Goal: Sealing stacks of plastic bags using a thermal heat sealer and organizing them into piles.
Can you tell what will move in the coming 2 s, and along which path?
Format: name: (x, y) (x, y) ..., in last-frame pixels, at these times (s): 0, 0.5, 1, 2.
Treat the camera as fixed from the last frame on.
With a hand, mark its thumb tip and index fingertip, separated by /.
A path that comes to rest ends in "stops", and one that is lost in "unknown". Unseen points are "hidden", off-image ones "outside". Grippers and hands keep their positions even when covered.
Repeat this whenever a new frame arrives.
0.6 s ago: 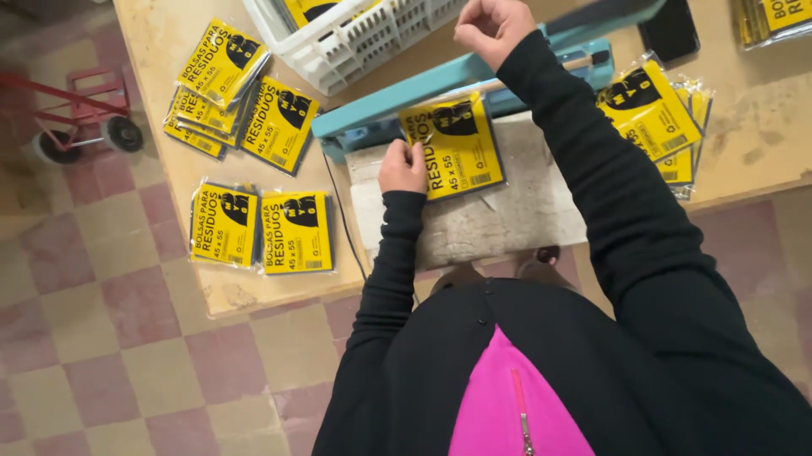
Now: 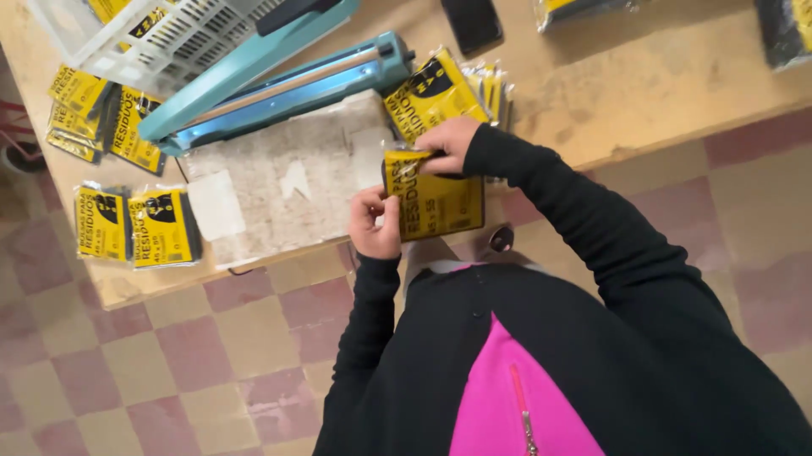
yellow packet of garbage bags: (434, 194) (446, 121) (476, 139) (565, 144)
stack of yellow bag packets: (447, 104) (447, 104) (513, 142) (655, 34)
left hand: (395, 199)/(384, 206) (456, 208)/(445, 202) (470, 199)/(456, 203) (545, 152)/(517, 118)
right hand: (424, 168)/(424, 154) (432, 100)/(436, 81) (481, 120)/(478, 93) (582, 134)/(574, 95)

